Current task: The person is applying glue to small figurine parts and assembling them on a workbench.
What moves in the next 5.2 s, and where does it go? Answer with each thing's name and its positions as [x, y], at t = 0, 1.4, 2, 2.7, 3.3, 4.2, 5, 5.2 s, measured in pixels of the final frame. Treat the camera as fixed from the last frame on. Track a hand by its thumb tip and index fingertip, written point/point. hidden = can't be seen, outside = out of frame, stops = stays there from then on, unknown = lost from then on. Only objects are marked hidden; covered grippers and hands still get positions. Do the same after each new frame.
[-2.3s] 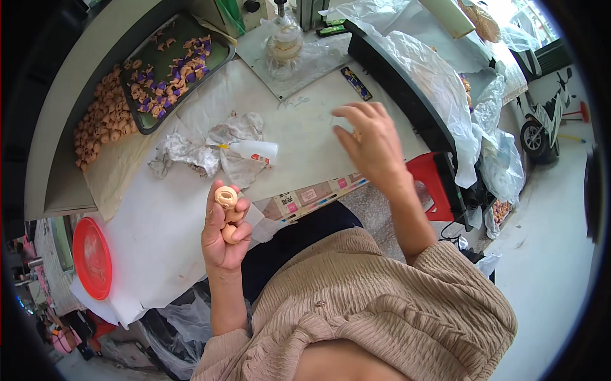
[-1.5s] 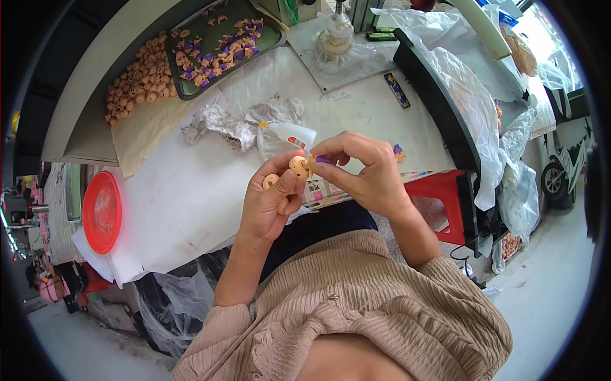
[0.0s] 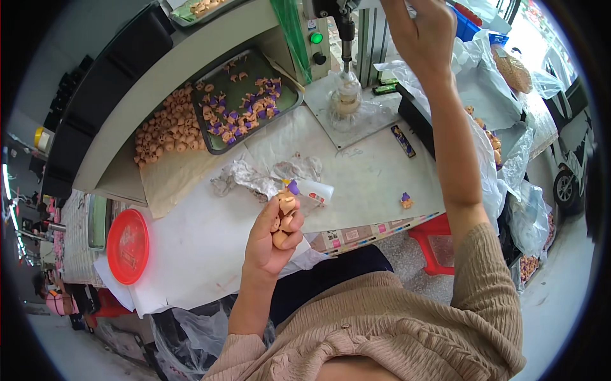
white glue bottle with yellow nozzle: [314, 191] [314, 191] [314, 191] [314, 191] [327, 199] [351, 212] stops
cream tubular press lever: [411, 10] hidden hidden [451, 78] [437, 72] stops
peach figurine head: [286, 202] [347, 97] [356, 106] hidden hidden hidden hidden hidden
bunch of peach figurine heads: [282, 230] [329, 101] hidden hidden [296, 213] [292, 225] stops
purple and peach figurine body: [292, 189] [343, 88] [357, 98] hidden hidden hidden hidden hidden
assembled purple and peach figurine: [347, 93] [498, 135] hidden hidden hidden hidden hidden hidden
left hand: [272, 199]/[290, 195] [352, 99]/[346, 99] [363, 104]/[350, 99] [348, 112]/[340, 112] [278, 194]/[297, 193] [284, 223]/[293, 207] [278, 215]/[301, 211] [278, 215]/[302, 212]
right hand: outside [499, 136]/[504, 123] [390, 13]/outside [474, 91]/[474, 69] [337, 206]/[340, 189] [327, 223]/[339, 203] stops

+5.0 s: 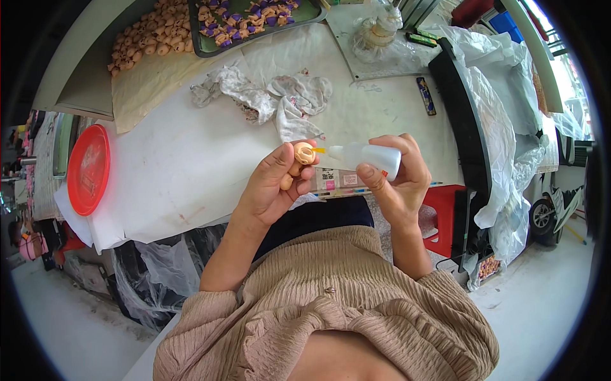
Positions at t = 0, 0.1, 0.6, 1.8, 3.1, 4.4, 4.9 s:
white glue bottle with yellow nozzle: [368, 158] [372, 159] [374, 164] [376, 166] [318, 113] [330, 106] [330, 106]
bunch of peach figurine heads: [299, 161] [300, 161] [303, 162] [306, 162] [319, 178] [347, 184] [345, 183]
purple and peach figurine body: [420, 168] [420, 168] [420, 168] [420, 168] [420, 168] [360, 174] [361, 175]
left hand: [281, 141]/[313, 143] [282, 141]/[313, 143] [285, 145]/[313, 143] [290, 147]/[316, 144] [300, 158]/[332, 154] [345, 183]/[350, 170] [350, 180]/[353, 172]
right hand: [355, 167]/[373, 145] [360, 167]/[378, 146] [363, 174]/[384, 150] [367, 175]/[386, 152] [347, 124]/[357, 102] [372, 185]/[376, 174] [368, 179]/[371, 171]

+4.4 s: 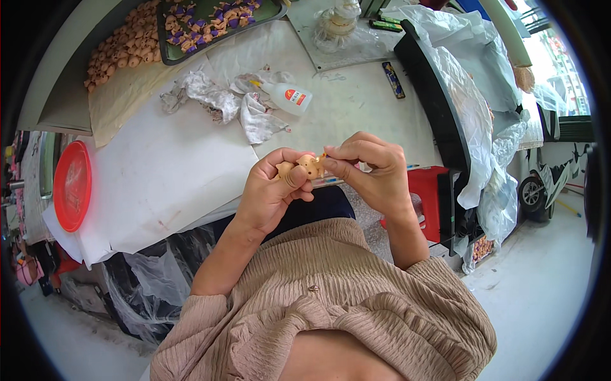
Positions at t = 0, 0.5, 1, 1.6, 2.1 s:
bunch of peach figurine heads: [302, 168] [298, 166] [297, 149] [289, 145] [247, 141]
purple and peach figurine body: [324, 160] [318, 160] [317, 142] [299, 124] [243, 121]
left hand: [298, 167]/[305, 154] [302, 163]/[306, 155] [301, 143]/[305, 139] [277, 142]/[292, 131] [237, 146]/[252, 123]
right hand: [327, 165]/[329, 153] [322, 160]/[324, 151] [322, 141]/[323, 130] unknown

